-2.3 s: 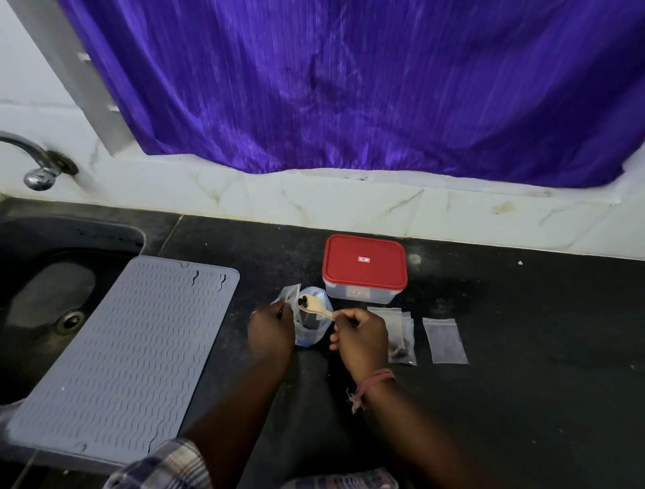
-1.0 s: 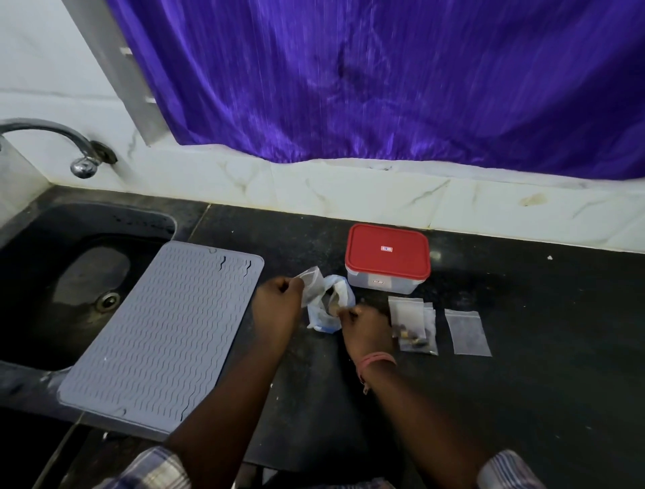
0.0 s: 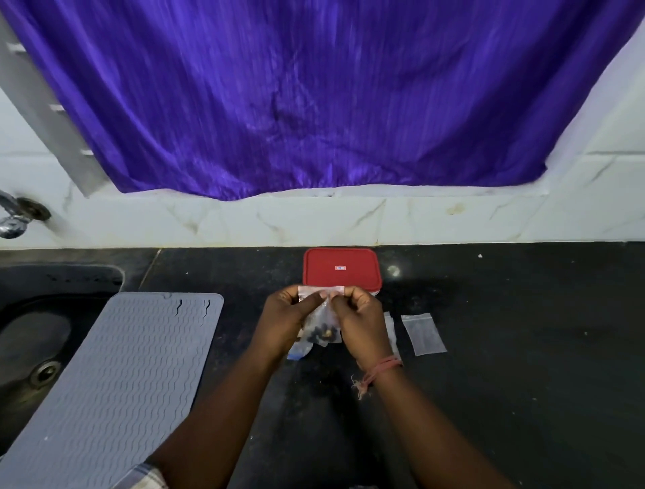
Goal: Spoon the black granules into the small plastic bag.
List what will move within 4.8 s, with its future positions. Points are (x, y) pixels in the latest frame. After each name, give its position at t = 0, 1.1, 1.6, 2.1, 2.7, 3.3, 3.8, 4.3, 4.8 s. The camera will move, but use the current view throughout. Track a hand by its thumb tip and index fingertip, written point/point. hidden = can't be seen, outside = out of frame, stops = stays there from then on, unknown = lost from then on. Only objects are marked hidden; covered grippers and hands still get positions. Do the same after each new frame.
small clear zip bag: (321, 314) (357, 315) (381, 321) (373, 326) (380, 325) (371, 323) stops
small clear zip bag: (424, 334) (424, 334) (424, 334) (424, 334) (399, 318) (348, 313) (323, 314) (313, 305) (306, 305)
left hand: (324, 294)/(328, 299) (352, 297)/(351, 298) (374, 324)/(373, 328) (360, 337)/(356, 336) (382, 313)/(385, 320) (343, 323)/(346, 320) (321, 313)/(323, 315) (305, 303)/(305, 309) (290, 303)/(294, 308)
right hand: (335, 295)/(332, 303) (368, 298)/(365, 301) (380, 333)/(381, 337) (383, 328)/(385, 332) (411, 332)/(407, 332) (349, 313)/(347, 313) (326, 319)/(323, 312) (327, 301)/(323, 305) (313, 308)/(309, 304)

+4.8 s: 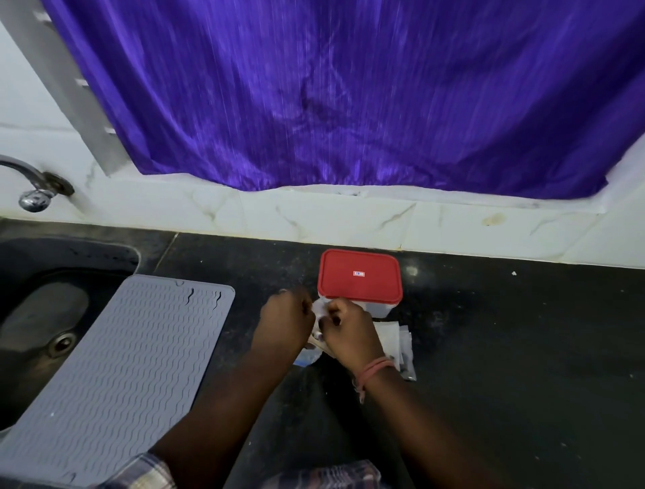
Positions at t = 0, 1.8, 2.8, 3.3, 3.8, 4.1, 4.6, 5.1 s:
small wooden spoon: (316, 343) (316, 338) (310, 326) (315, 334) (318, 337) (320, 335) (318, 322) (307, 309)
small clear zip bag: (319, 314) (297, 315) hidden hidden (278, 311) (279, 309) (270, 303) (271, 291)
left hand: (301, 311)/(305, 317) (287, 333)/(287, 332) unknown
right hand: (325, 318)/(321, 313) (323, 337)/(323, 344) (320, 343)/(320, 344) (326, 342)/(327, 352) (328, 340)/(323, 340) (335, 336)/(329, 333) (338, 328)/(333, 325) (329, 308)/(322, 312)

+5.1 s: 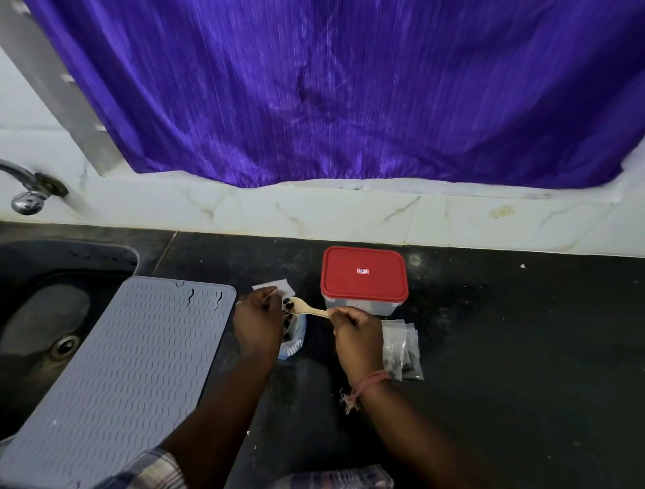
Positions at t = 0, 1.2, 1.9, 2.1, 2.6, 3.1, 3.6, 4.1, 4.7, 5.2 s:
small wooden spoon: (310, 311) (317, 304) (303, 295) (307, 314) (297, 317) (300, 311) (302, 313) (311, 332) (320, 331) (327, 330)
small clear zip bag: (273, 292) (285, 298) (271, 301) (241, 303) (244, 303) (268, 296) (269, 297) (276, 298) stops
blue-white plastic bag of black granules: (291, 335) (291, 335) (291, 335) (291, 335) (272, 317) (281, 305) (284, 315) (292, 323) (303, 330) (307, 332)
left hand: (273, 296)/(281, 297) (301, 304)/(311, 310) (254, 303)/(267, 296) (229, 312)/(243, 308) (284, 314)/(247, 296) (284, 307)/(278, 297) (277, 314)/(277, 303) (277, 313)/(281, 300) (284, 316)/(287, 306) (287, 315)/(286, 300)
right hand: (333, 310)/(326, 314) (334, 301)/(326, 314) (330, 305)/(320, 297) (325, 317)/(318, 314) (307, 345)/(301, 333) (307, 340)/(301, 325) (313, 330)/(309, 327) (324, 336)/(317, 339) (337, 333)/(328, 332) (347, 333)/(341, 330)

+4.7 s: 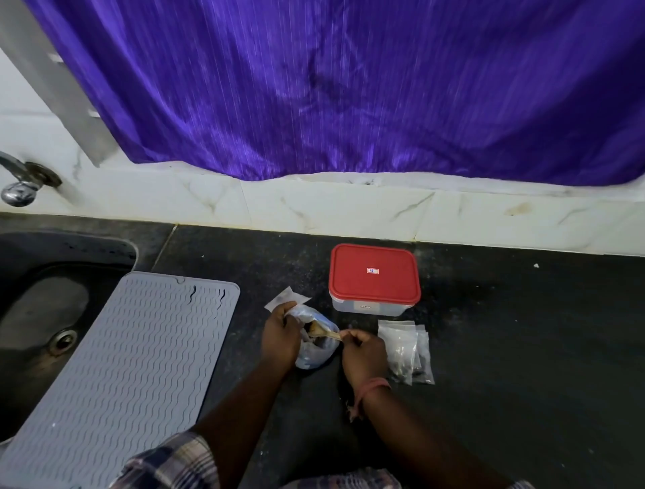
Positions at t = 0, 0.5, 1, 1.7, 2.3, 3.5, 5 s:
small wooden spoon: (329, 334) (336, 332) (332, 337) (335, 342) (336, 333) (333, 336) (304, 326)
small clear zip bag: (286, 299) (288, 300) (294, 304) (294, 303) (283, 305) (274, 321) (294, 326)
blue-white plastic bag of black granules: (314, 338) (319, 346) (323, 359) (327, 357) (323, 376) stops
left hand: (291, 317)/(294, 306) (294, 317)/(293, 300) (289, 324)/(302, 306) (285, 323)/(296, 309) (283, 313)/(289, 308) (282, 328)/(263, 327) (281, 319)/(283, 328)
right hand: (347, 336)/(337, 334) (356, 336)/(350, 333) (349, 339)/(343, 348) (358, 347)/(349, 344) (360, 337)/(352, 333) (357, 338)/(350, 337) (318, 350)/(311, 341)

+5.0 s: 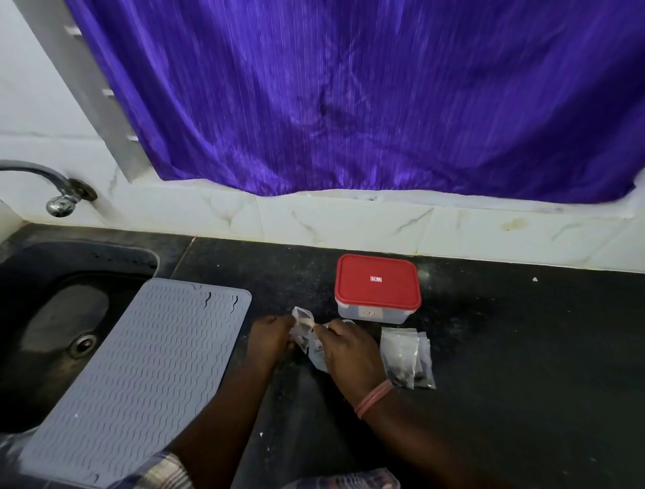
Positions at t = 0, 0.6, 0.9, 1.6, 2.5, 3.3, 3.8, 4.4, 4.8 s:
small wooden spoon: (311, 325) (348, 351) (335, 355) (339, 351) hidden (347, 360) (348, 360) (360, 356) (363, 352)
blue-white plastic bag of black granules: (321, 350) (321, 350) (347, 345) (338, 353) (342, 366) (343, 362) stops
left hand: (290, 320)/(292, 329) (299, 339)/(297, 340) (307, 330)/(311, 335) (297, 320)/(302, 326) (300, 330)/(304, 334) (303, 326)/(314, 332) (301, 334)/(311, 332) (293, 322)/(294, 330) (294, 317)/(282, 307)
right hand: (324, 346)/(317, 340) (363, 355)/(361, 364) (343, 377)/(339, 375) (355, 359)/(343, 354) (357, 352)/(360, 360) (363, 364)/(359, 372) (366, 362)/(358, 366) (383, 357)/(376, 355) (387, 355)/(379, 355)

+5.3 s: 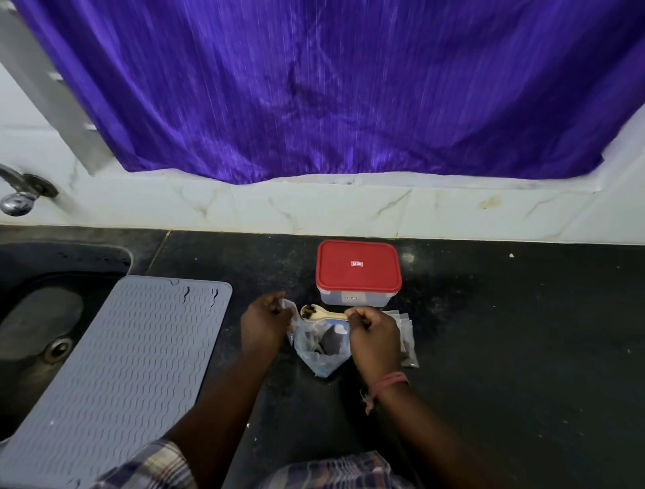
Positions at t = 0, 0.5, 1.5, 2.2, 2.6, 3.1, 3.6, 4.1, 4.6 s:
small wooden spoon: (326, 315) (318, 312) (302, 302) (338, 342) (340, 346) (340, 338) (331, 349) (331, 353) (338, 350)
left hand: (288, 311)/(284, 295) (290, 307)/(286, 290) (269, 310)/(274, 309) (294, 325)/(305, 334) (316, 339)/(312, 319) (305, 335)/(305, 318) (302, 338)/(305, 304) (302, 336)/(301, 305) (296, 333)/(296, 301)
right hand: (352, 313)/(345, 315) (337, 311)/(332, 312) (317, 303)/(313, 306) (353, 340)/(354, 343) (353, 344)/(355, 351) (356, 340)/(357, 346) (347, 345)/(342, 350) (345, 351)/(340, 353) (357, 346)/(350, 351)

